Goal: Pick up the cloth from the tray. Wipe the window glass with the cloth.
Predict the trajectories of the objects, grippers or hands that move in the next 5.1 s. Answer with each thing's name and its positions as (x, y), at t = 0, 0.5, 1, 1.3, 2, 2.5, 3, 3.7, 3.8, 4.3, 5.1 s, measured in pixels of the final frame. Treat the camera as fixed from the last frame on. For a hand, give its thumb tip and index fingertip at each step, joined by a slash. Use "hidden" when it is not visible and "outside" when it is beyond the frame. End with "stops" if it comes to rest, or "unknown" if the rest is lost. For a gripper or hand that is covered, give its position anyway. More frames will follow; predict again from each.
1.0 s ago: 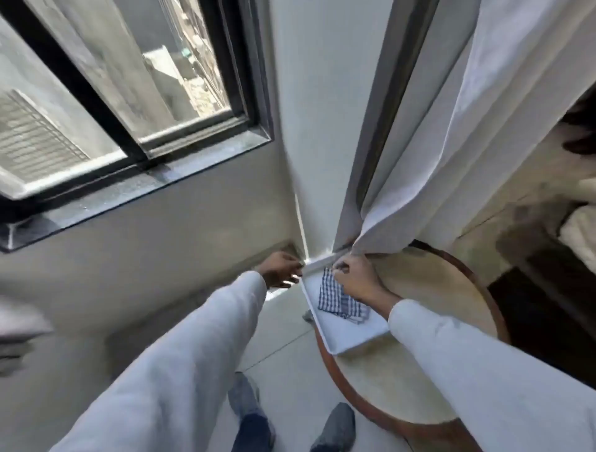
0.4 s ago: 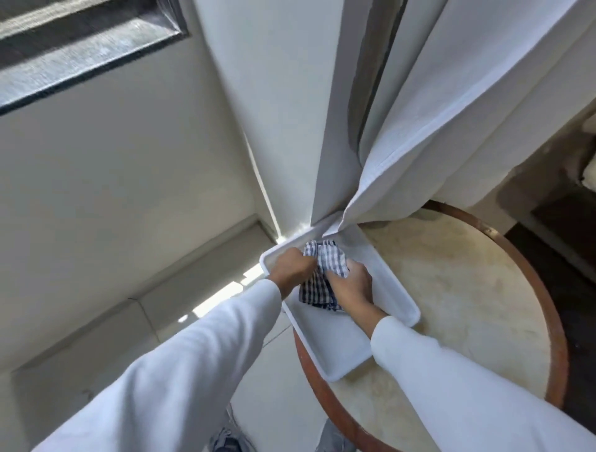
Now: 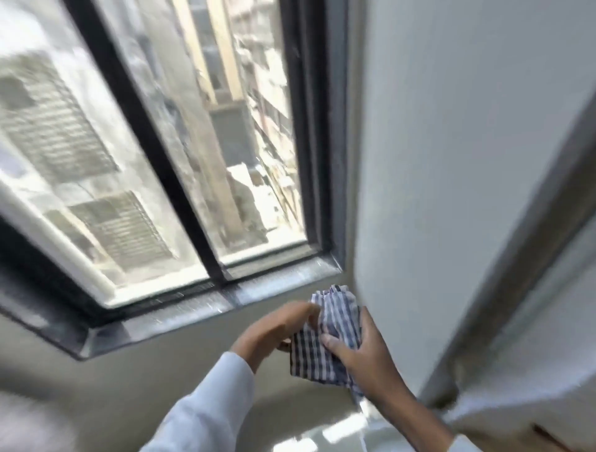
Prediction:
checkered cloth: (326, 337) outside outside outside outside outside outside outside outside outside outside
left hand: (318, 319)/(323, 326) outside outside outside outside outside outside outside outside outside outside
right hand: (325, 340)/(334, 300) outside outside outside outside outside outside outside outside outside outside

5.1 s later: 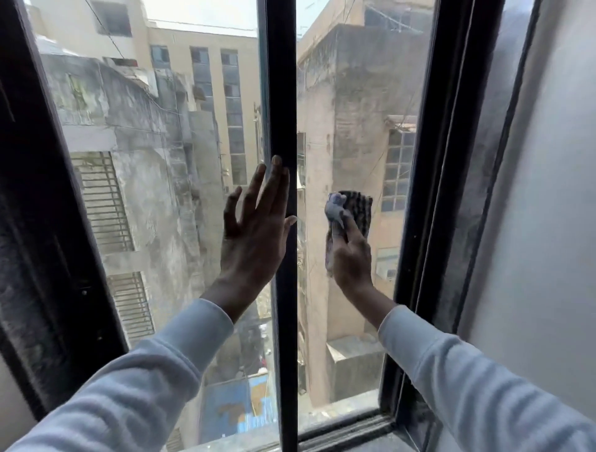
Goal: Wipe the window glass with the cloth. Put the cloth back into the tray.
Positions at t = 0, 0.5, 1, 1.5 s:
checkered cloth: (349, 214) (429, 370) outside outside
left hand: (286, 211)/(278, 165) (400, 319)/(398, 334) outside outside
right hand: (333, 220)/(325, 208) (458, 351)/(435, 350) outside outside

